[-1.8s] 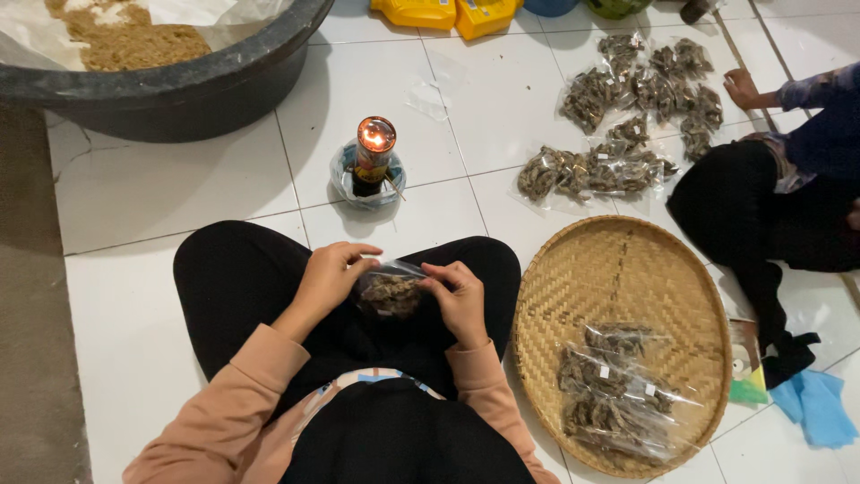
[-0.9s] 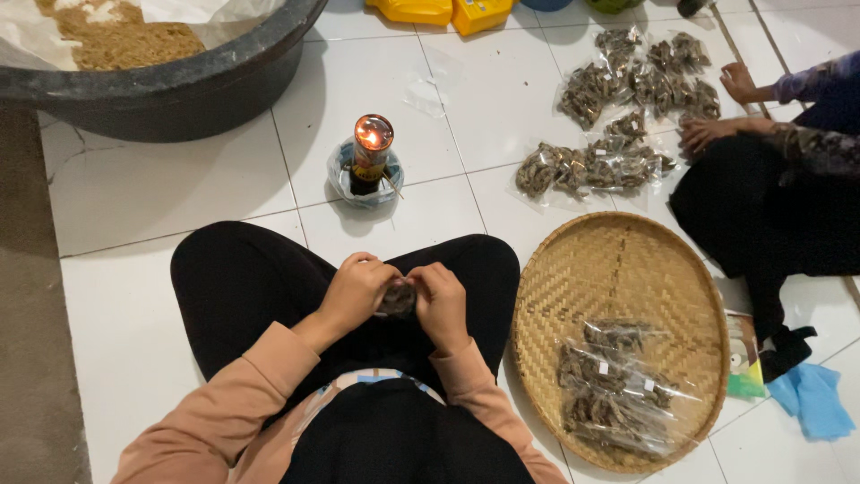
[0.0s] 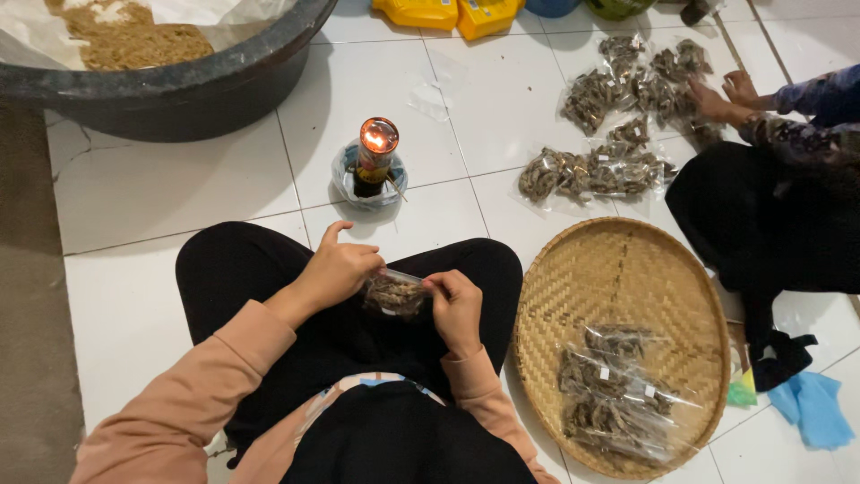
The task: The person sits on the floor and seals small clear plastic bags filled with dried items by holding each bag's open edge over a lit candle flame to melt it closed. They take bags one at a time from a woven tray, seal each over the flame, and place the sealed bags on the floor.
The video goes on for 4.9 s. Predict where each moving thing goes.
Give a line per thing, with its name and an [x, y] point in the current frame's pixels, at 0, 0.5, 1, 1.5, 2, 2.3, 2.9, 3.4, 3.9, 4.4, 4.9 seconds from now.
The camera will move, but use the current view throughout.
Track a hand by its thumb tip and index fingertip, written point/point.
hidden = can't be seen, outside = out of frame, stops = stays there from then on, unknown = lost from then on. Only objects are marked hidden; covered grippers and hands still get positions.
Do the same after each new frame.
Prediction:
clear plastic bag of dried items: [395, 293] [400, 284] [394, 270] [395, 250] [392, 244] [390, 242] [392, 236] [395, 233] [403, 229] stops
left hand: [373, 267]/[377, 269] [386, 273]/[393, 268] [379, 255]/[384, 251] [382, 219]/[381, 217] [370, 201]/[369, 205] [366, 199]/[367, 205] [368, 198]/[370, 202] [374, 193]/[375, 199] [375, 196]/[376, 198] [373, 190]/[369, 196] [369, 191]/[364, 187]
right hand: [427, 281]/[426, 279] [423, 266]/[419, 265] [411, 250]/[415, 248] [414, 215]/[403, 208] [394, 194]/[390, 195] [389, 191]/[389, 192] [390, 186]/[392, 187] [398, 185]/[400, 186] [408, 180]/[410, 179] [415, 177]/[416, 177] [420, 176]/[422, 178]

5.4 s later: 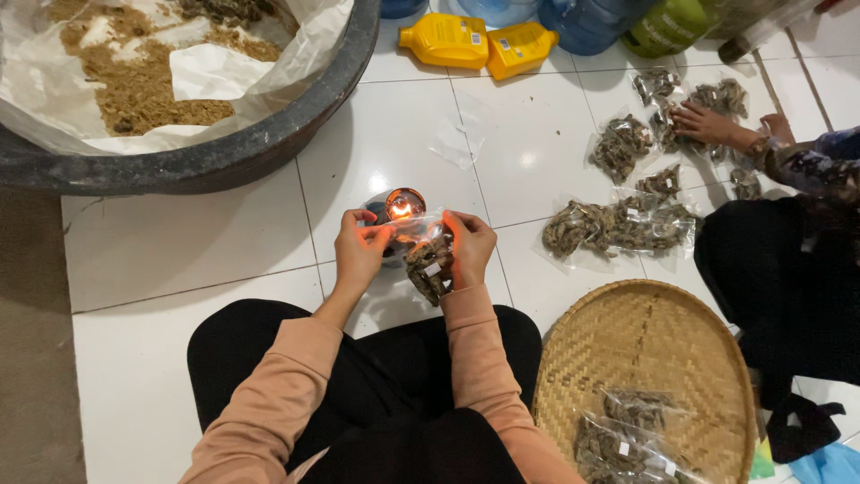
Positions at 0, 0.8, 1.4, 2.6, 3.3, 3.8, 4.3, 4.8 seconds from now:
clear plastic bag of dried items: [427, 261] [437, 257] [445, 258] [434, 254] [420, 255] [409, 258] [394, 263] [405, 258]
left hand: [389, 228]/[370, 218] [396, 223]/[366, 221] [404, 222]/[375, 218] [389, 227]/[362, 225] [374, 231]/[347, 232] [360, 237]/[335, 237] [345, 243]/[321, 244] [358, 233]/[334, 231]
right hand: [449, 213]/[449, 215] [464, 213]/[464, 214] [472, 213]/[473, 214] [458, 209]/[458, 211] [439, 209]/[441, 209] [425, 209]/[427, 211] [411, 215]/[413, 216] [425, 208]/[427, 210]

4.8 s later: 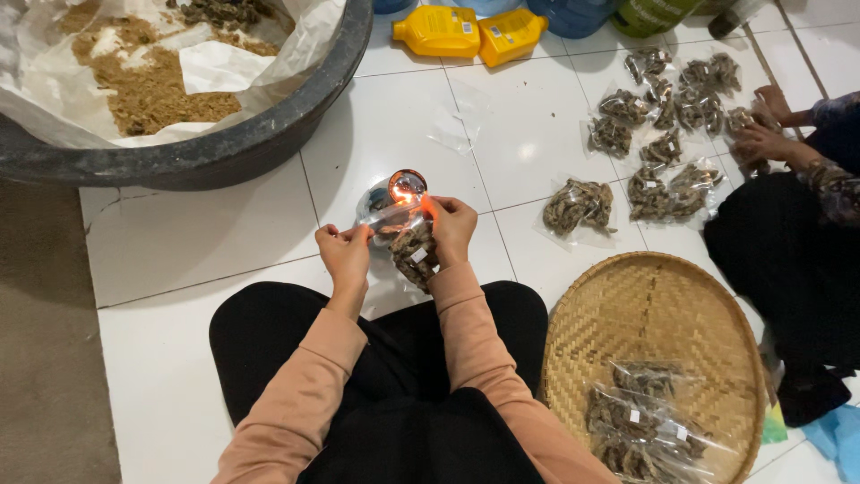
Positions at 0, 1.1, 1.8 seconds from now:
clear plastic bag of dried items: [410, 247] [438, 245] [446, 243]
left hand: [363, 226]/[339, 225] [393, 215]/[367, 216] [402, 211]/[375, 211]
right hand: [427, 197]/[429, 200] [459, 196]/[460, 198] [470, 195]/[471, 197]

